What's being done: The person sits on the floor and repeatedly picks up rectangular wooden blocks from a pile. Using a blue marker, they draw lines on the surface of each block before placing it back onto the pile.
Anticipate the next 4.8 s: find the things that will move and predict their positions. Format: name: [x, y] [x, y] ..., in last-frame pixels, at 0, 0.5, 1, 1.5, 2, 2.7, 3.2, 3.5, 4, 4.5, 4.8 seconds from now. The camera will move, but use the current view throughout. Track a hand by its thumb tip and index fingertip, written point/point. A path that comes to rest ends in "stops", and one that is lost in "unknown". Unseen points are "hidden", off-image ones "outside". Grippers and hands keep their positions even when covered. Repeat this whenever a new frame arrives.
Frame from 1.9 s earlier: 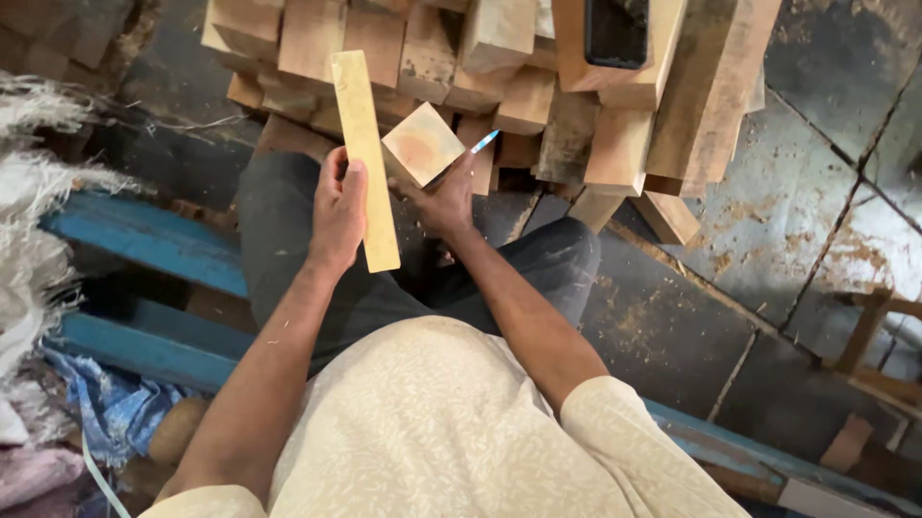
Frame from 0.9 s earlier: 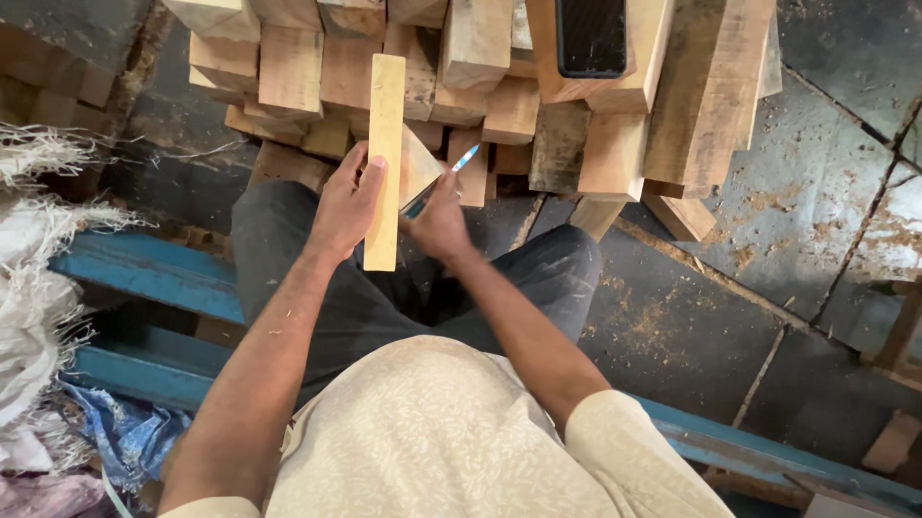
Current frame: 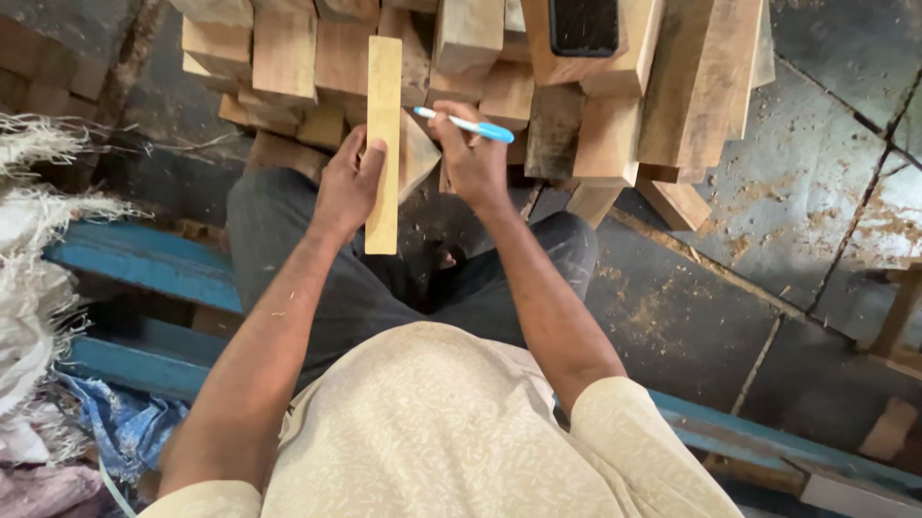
yellow wooden straightedge: [383, 145] [385, 145] [386, 142] [377, 163] [324, 148] [384, 147] [386, 149] [387, 146] [385, 139] [385, 141] [324, 131]
blue and white marker pen: [464, 124] [449, 125] [447, 210] [449, 128] [439, 144] [437, 175] [470, 128] [457, 125] [440, 206] [441, 147] [382, 267]
pale wooden block: [412, 154] [413, 157] [414, 151] [407, 166] [399, 157] [412, 153] [419, 158] [415, 158] [414, 153] [407, 155] [390, 152]
left hand: [379, 142]/[384, 133] [382, 143]/[384, 134] [382, 144]/[384, 134] [374, 165]/[376, 148] [320, 152]/[334, 136] [380, 142]/[391, 136] [385, 146]/[392, 133] [384, 142]/[387, 129] [382, 142]/[384, 129] [380, 137]/[383, 123] [315, 132]/[333, 125]
right hand: [440, 116]/[437, 106] [425, 120]/[427, 109] [417, 212]/[418, 211] [435, 142]/[423, 104] [402, 199]/[420, 126] [394, 187]/[437, 148] [452, 120]/[447, 109] [433, 118]/[430, 110] [414, 203]/[411, 199] [417, 139]/[415, 138] [377, 270]/[373, 261]

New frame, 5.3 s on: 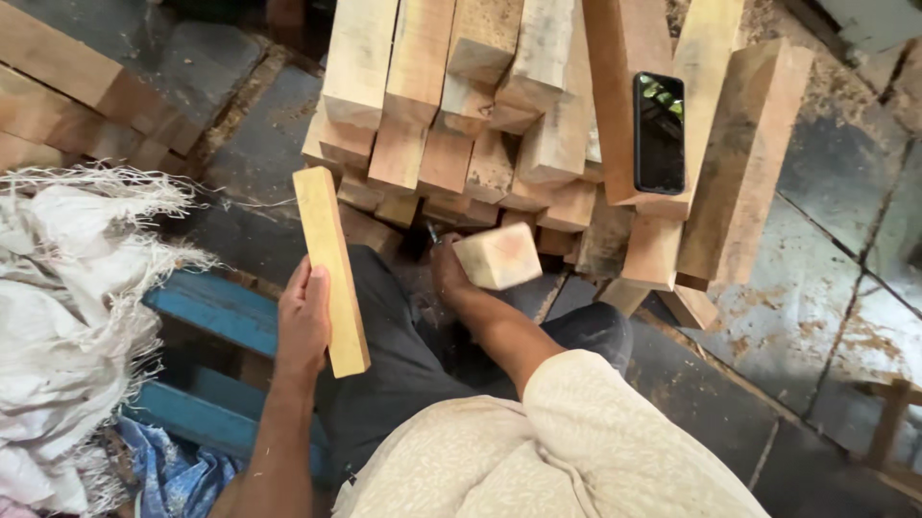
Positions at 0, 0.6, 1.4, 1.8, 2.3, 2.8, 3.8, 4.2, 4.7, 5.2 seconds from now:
yellow wooden straightedge: [331, 270] [358, 234] [455, 242] [456, 242] [458, 241] [462, 237] [456, 237] [386, 245] [436, 245] [455, 239]
blue and white marker pen: [432, 233] [515, 274] [475, 267] [502, 266] [517, 230] [517, 228] [502, 269] [488, 215] [492, 256] [500, 252]
pale wooden block: [497, 258] [466, 253] [475, 247] [486, 247] [486, 251] [487, 251] [484, 240] [464, 247] [467, 243] [482, 245]
left hand: [319, 266]/[335, 251] [347, 238]/[362, 218] [452, 241]/[458, 231] [456, 241]/[459, 230] [458, 238]/[459, 228] [462, 237]/[460, 227] [455, 237]/[454, 224] [380, 244]/[390, 232] [430, 242]/[440, 230] [455, 238]/[457, 227]
right hand: [453, 275]/[447, 256] [475, 306]/[508, 250] [431, 282]/[471, 251] [490, 269]/[496, 248] [503, 222]/[498, 212] [502, 221]/[497, 213] [483, 259]/[483, 254] [489, 266]/[472, 201] [442, 266]/[496, 234] [466, 276]/[496, 232]

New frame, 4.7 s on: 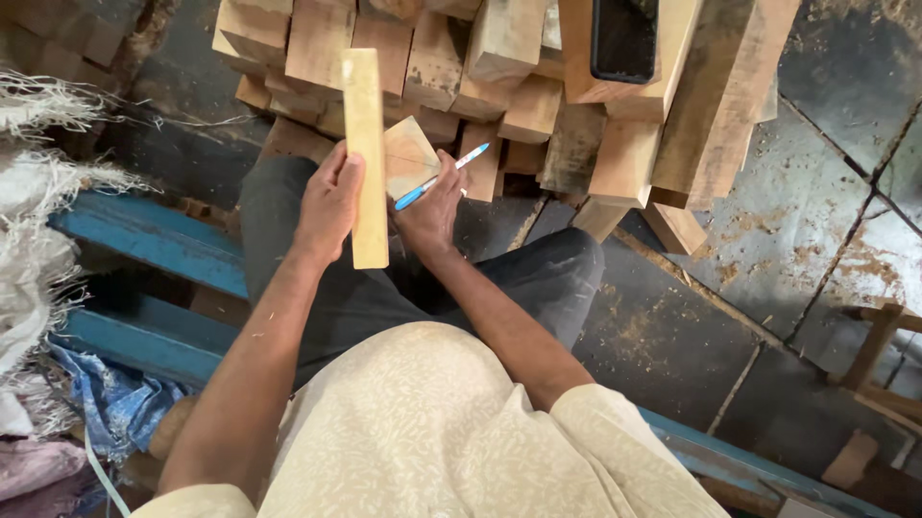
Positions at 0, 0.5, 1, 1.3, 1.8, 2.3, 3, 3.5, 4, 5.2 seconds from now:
yellow wooden straightedge: [366, 158] [389, 152] [396, 150] [398, 148] [399, 146] [398, 148] [263, 144] [206, 185] [97, 199] [78, 198]
blue and white marker pen: [441, 176] [450, 170] [471, 140] [468, 138] [465, 141] [477, 87] [435, 181] [438, 150] hidden outside
pale wooden block: [409, 158] [420, 159] [427, 160] [427, 159] [427, 163] [429, 162] [407, 150] [378, 153] outside outside
left hand: [357, 154]/[372, 140] [387, 151]/[394, 138] [396, 145]/[399, 134] [399, 144]/[400, 133] [400, 143]/[398, 131] [399, 143]/[396, 127] [251, 148]/[268, 134] [182, 184]/[210, 169] [74, 202]/[108, 183] [52, 206]/[79, 184]
right hand: [385, 187]/[445, 149] [411, 198]/[446, 146] [458, 130]/[450, 118] [451, 130]/[448, 121] [442, 138]/[439, 131] [449, 93]/[445, 108] [388, 209]/[440, 165] [391, 184]/[421, 127] outside outside

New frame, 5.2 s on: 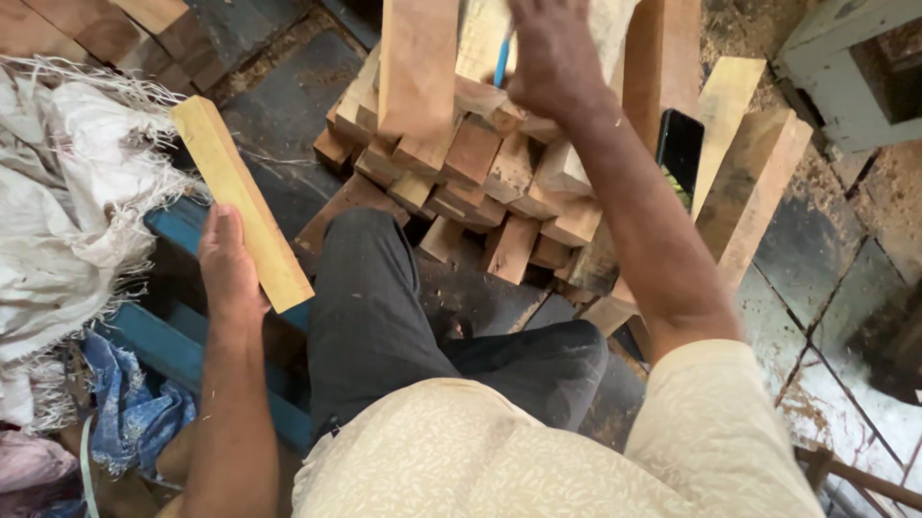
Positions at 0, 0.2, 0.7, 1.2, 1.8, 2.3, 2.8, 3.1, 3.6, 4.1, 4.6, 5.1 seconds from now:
yellow wooden straightedge: [242, 204] [249, 210] [238, 210] [313, 203] [483, 230] [511, 231] [513, 227] [515, 228] [513, 224] [515, 227] [513, 228] [482, 219]
blue and white marker pen: [503, 58] [408, 110] [349, 60] [479, 173] [563, 247] [545, 252] [535, 255] [581, 254] [568, 226] [564, 229] [566, 224] [571, 264]
reddish-brown wooden block: [419, 65] [405, 90] [403, 86] [467, 174] [513, 237] [511, 240] [523, 239] [536, 241] [534, 242] [534, 245] [534, 245] [521, 239]
left hand: [225, 207]/[242, 192] [232, 210]/[250, 195] [221, 211]/[243, 202] [293, 207]/[312, 186] [479, 233]/[484, 220] [513, 229]/[515, 227] [518, 228]/[513, 219] [520, 227]/[513, 217] [517, 225]/[512, 217] [519, 227]/[511, 216] [516, 226]/[508, 215] [483, 215]/[486, 211]
right hand: [492, 88]/outside [477, 132]/[398, 115] [422, 129]/[376, 98] unknown

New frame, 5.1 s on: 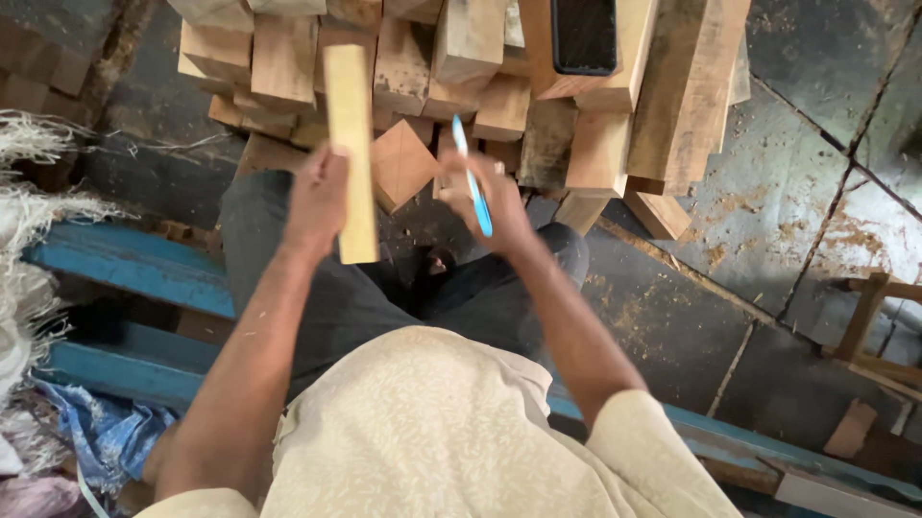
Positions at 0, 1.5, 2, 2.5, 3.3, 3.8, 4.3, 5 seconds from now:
yellow wooden straightedge: [351, 154] [374, 161] [377, 160] [380, 161] [380, 157] [380, 155] [226, 145] [207, 153]
blue and white marker pen: [471, 176] [473, 165] [450, 151] [441, 150] [429, 222] [425, 219] [339, 179] [446, 195]
left hand: [346, 150]/[358, 143] [374, 161]/[376, 147] [377, 160]/[380, 147] [378, 160]/[378, 147] [379, 162]/[377, 145] [377, 156]/[377, 141] [214, 156]/[237, 145] [192, 158]/[213, 136]
right hand: [442, 206]/[442, 166] [456, 159]/[454, 140] [435, 143]/[429, 129] [420, 144]/[421, 129] [407, 219]/[408, 222] [410, 210]/[404, 202] [360, 213]/[350, 186] [400, 242]/[437, 172]

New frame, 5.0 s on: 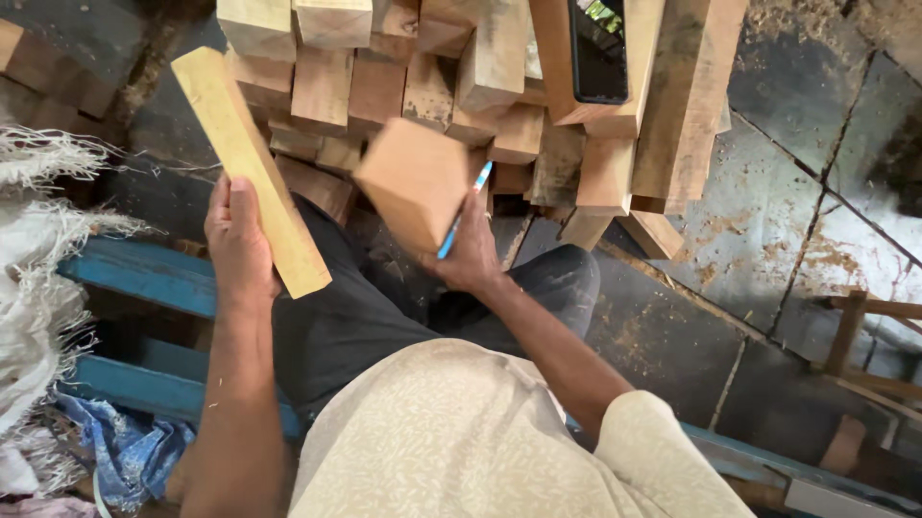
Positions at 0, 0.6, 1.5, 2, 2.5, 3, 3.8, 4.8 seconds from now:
yellow wooden straightedge: [251, 173] [371, 184] [396, 172] [398, 169] [399, 169] [397, 166] [351, 157] [410, 188]
blue and white marker pen: [464, 210] [433, 201] [472, 192] [461, 154] [458, 151] [453, 219] [436, 141] [470, 207]
reddish-brown wooden block: [415, 184] [414, 180] [427, 176] [425, 178] [425, 181] [427, 174] [403, 159] [443, 181]
left hand: [239, 177]/[254, 156] [366, 182]/[376, 172] [398, 172]/[399, 161] [398, 169]/[398, 156] [398, 169]/[397, 158] [397, 169]/[392, 155] [347, 155]/[354, 143] [404, 186]/[415, 181]
right hand: [420, 255]/[455, 189] [387, 219]/[443, 184] [458, 183]/[452, 175] [441, 145]/[437, 136] [437, 145]/[434, 136] [428, 217]/[428, 220] [431, 173]/[417, 124] [420, 227]/[472, 181]

